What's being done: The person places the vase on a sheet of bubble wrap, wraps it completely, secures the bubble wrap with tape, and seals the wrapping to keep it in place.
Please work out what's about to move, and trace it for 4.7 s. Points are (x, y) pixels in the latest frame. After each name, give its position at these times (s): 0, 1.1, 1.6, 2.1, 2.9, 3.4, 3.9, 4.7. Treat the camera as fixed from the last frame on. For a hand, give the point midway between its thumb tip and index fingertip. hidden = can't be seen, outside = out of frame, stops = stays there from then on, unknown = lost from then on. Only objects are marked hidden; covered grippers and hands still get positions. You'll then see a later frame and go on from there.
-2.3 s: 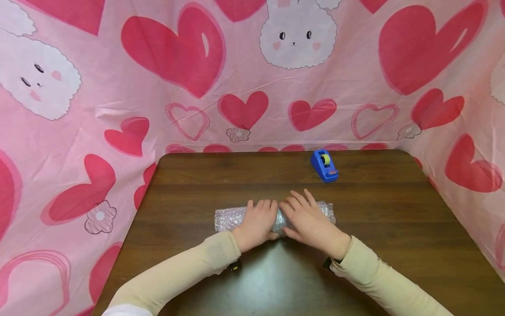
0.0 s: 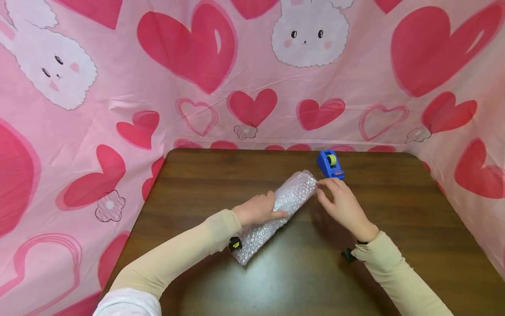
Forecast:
left hand: (280, 208) (270, 200) (269, 200) stops
right hand: (320, 189) (340, 169) (339, 169) (346, 175) (347, 179) (347, 177) (348, 177) (344, 181)

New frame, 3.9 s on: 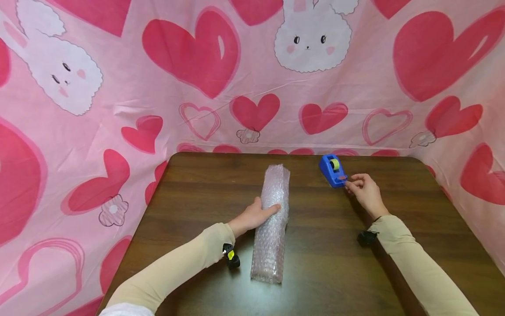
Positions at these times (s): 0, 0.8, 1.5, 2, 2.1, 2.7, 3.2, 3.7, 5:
strip of clear tape: (344, 180) (343, 184) (343, 185) (343, 190) (343, 191) (346, 194) (343, 185) (344, 186) (337, 185)
right hand: (352, 182) (347, 185) (348, 185) (348, 186) (349, 186) (350, 189) (345, 185) (347, 183) (340, 183)

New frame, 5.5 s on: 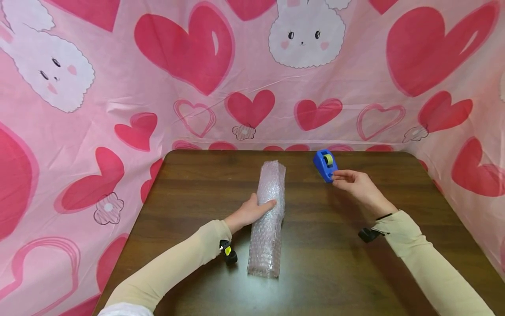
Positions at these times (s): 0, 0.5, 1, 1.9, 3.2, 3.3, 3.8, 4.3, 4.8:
strip of clear tape: (331, 180) (330, 181) (327, 180) (309, 176) (274, 181) (272, 182) (267, 184) (268, 187) (270, 189)
right hand: (335, 177) (333, 178) (329, 175) (310, 179) (275, 184) (272, 185) (267, 186) (268, 190) (268, 191)

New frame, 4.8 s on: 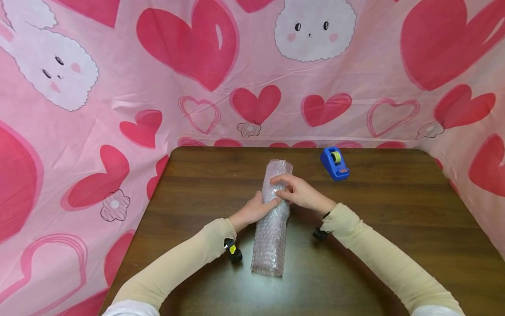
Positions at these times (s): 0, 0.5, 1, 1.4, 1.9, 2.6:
strip of clear tape: (275, 188) (275, 190) (280, 189) (285, 193) stops
right hand: (273, 190) (274, 194) (280, 190) (290, 192) (294, 199) (289, 200)

